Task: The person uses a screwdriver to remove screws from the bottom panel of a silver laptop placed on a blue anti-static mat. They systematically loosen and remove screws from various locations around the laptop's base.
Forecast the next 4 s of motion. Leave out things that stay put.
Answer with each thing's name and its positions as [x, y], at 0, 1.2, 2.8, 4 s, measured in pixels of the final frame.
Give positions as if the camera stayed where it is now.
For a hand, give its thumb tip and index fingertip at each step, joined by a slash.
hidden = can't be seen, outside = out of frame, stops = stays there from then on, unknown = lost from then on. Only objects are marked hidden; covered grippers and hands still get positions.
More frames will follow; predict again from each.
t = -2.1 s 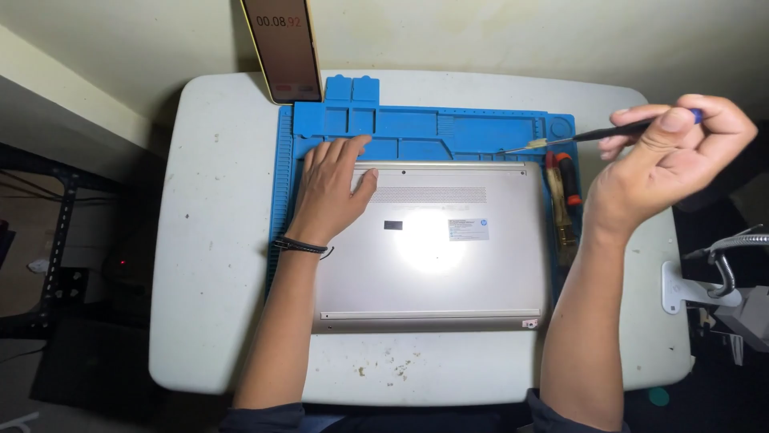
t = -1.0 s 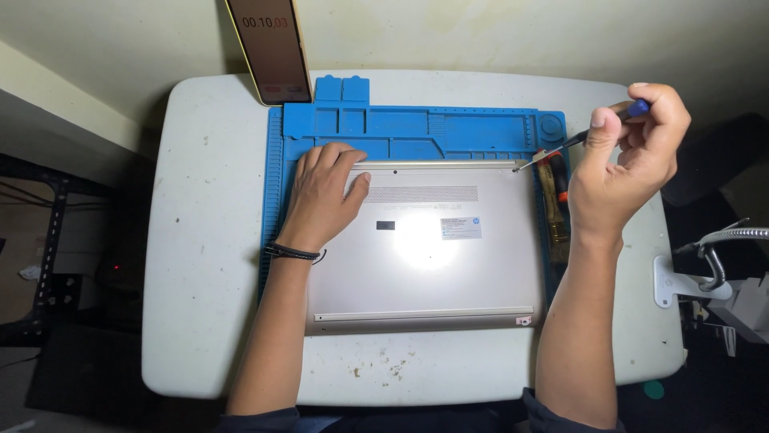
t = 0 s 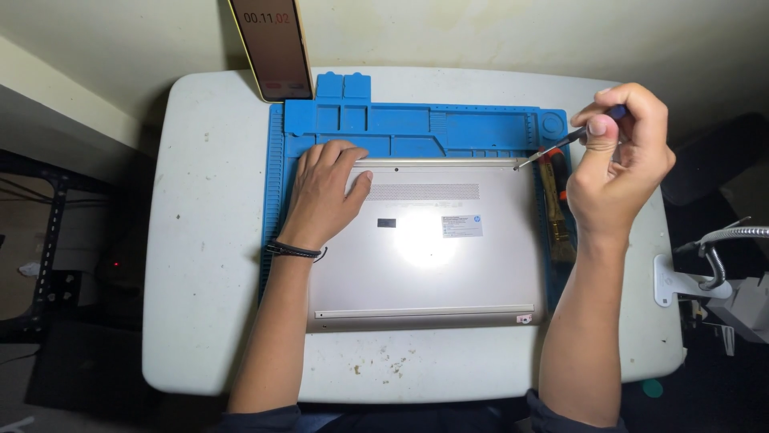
black precision screwdriver with blue cap: [574, 136] [581, 140] [591, 147] [466, 155]
left hand: [366, 173]/[366, 155] [365, 175]/[365, 157] [366, 174]/[366, 156] [395, 178]/[400, 174]
right hand: [607, 107]/[602, 100] [600, 108]/[617, 120] [623, 127]/[627, 128] [494, 121]/[495, 119]

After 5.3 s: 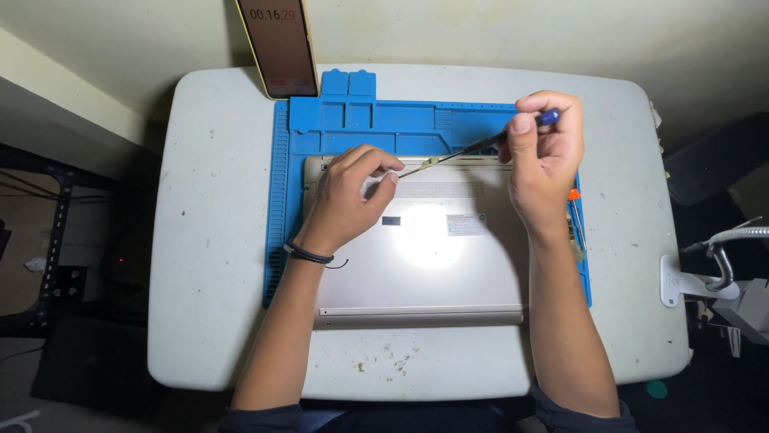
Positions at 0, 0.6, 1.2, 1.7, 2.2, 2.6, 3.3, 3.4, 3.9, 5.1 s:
black precision screwdriver with blue cap: [481, 146] [468, 146] [439, 139] [431, 139] [433, 135] [430, 136] [436, 141] [436, 142] [430, 134] [443, 147]
right hand: [523, 115]/[525, 104] [491, 126]/[496, 117] [450, 123]/[453, 117] [431, 126]/[441, 126] [427, 121]/[442, 124] [425, 121]/[433, 131] [442, 136]/[435, 138] [448, 137]/[437, 142] [435, 122]/[433, 131] [473, 149]/[455, 139]

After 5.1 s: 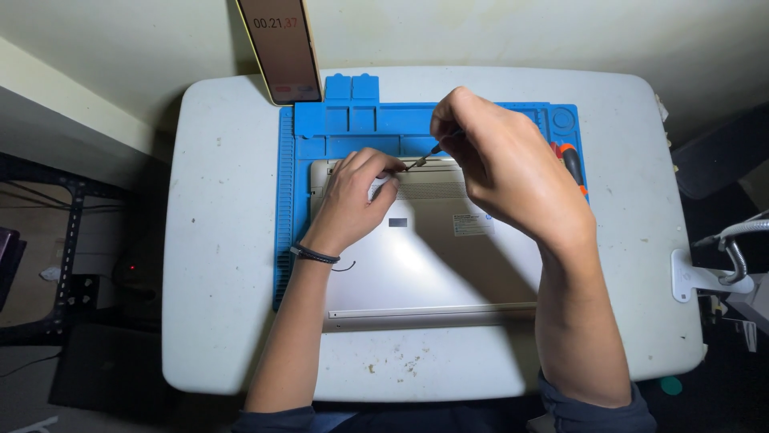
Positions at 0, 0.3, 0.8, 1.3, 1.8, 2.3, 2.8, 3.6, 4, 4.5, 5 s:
black precision screwdriver with blue cap: [440, 147] [445, 148] [452, 150] [459, 148] [467, 148] [474, 143] [452, 152] [421, 137] [383, 155] [366, 160] [348, 151]
left hand: [394, 179]/[403, 171] [392, 179]/[402, 173] [392, 180]/[402, 172] [393, 180]/[403, 172] [398, 180]/[403, 172] [388, 161]/[390, 156] [407, 177]/[409, 160] [341, 142]/[362, 135] [329, 140]/[355, 133] [331, 142]/[358, 141] [343, 154]/[359, 149]
right hand: [470, 148]/[452, 139] [477, 143]/[464, 135] [479, 149]/[471, 142] [481, 147]/[478, 143] [488, 132]/[499, 136] [492, 124]/[506, 127] [462, 133]/[477, 133] [440, 131]/[445, 126] [401, 158]/[391, 148] [379, 161]/[374, 158] [370, 147]/[362, 149]

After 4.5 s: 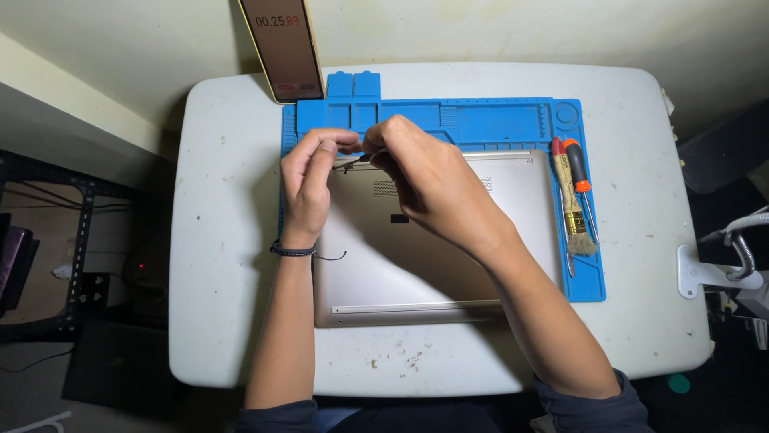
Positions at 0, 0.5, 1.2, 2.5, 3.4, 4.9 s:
black precision screwdriver with blue cap: [365, 158] [346, 148] hidden [345, 129] [356, 135] [366, 139]
left hand: [331, 140]/[358, 138] [343, 152]/[360, 147] [320, 136]/[325, 145] [291, 139]/[308, 166] [296, 132]/[315, 173] [301, 131]/[320, 172]
right hand: [378, 158]/[372, 155] [369, 145]/[360, 146] [342, 132]/[313, 117] [367, 117]/[341, 102] [375, 127]/[361, 106] [404, 141]/[382, 130]

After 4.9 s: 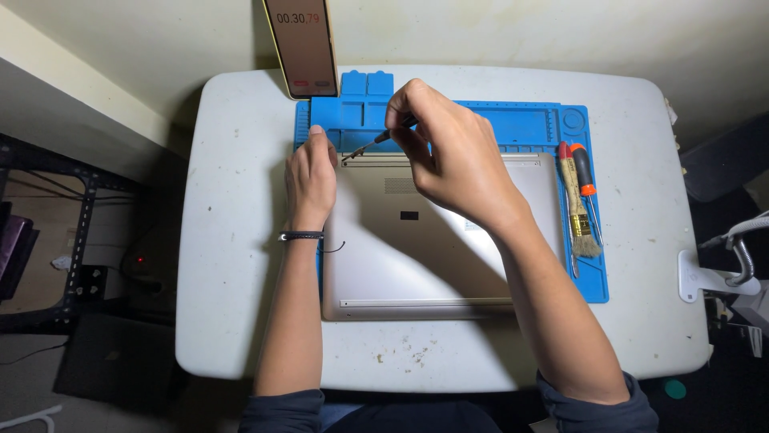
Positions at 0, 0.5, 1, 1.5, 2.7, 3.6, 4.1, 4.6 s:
black precision screwdriver with blue cap: [383, 137] [378, 142] [374, 138] [384, 133] [444, 136] [471, 156] [467, 162] [467, 161]
left hand: [314, 129]/[331, 170] [316, 133]/[330, 164] [316, 128]/[333, 165] [316, 132]/[330, 165] [367, 160]/[373, 161] [394, 158]/[401, 145] [419, 171]/[425, 158] [432, 186]/[434, 156]
right hand: [419, 141]/[400, 129] [398, 136]/[393, 128] [372, 118]/[388, 109] [421, 130]/[399, 115] [467, 114]/[479, 111] [505, 140]/[516, 134] stops

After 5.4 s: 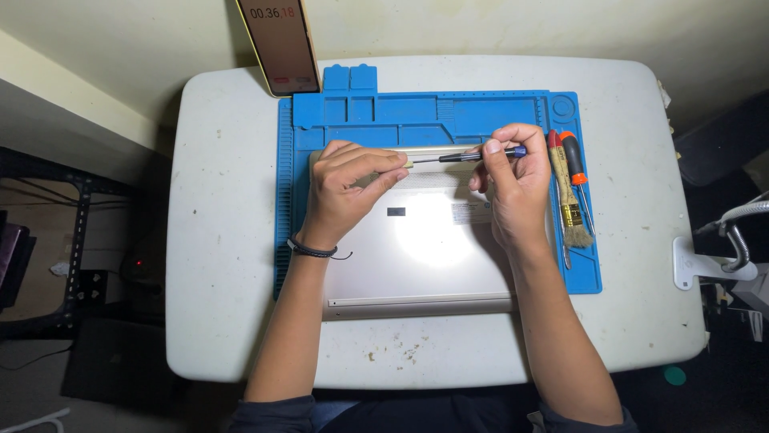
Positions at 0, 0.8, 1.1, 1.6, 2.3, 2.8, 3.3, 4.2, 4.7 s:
left hand: [406, 170]/[407, 164] [404, 177]/[408, 177] [400, 175]/[407, 179] [400, 191]/[410, 182] [406, 192]/[408, 181] stops

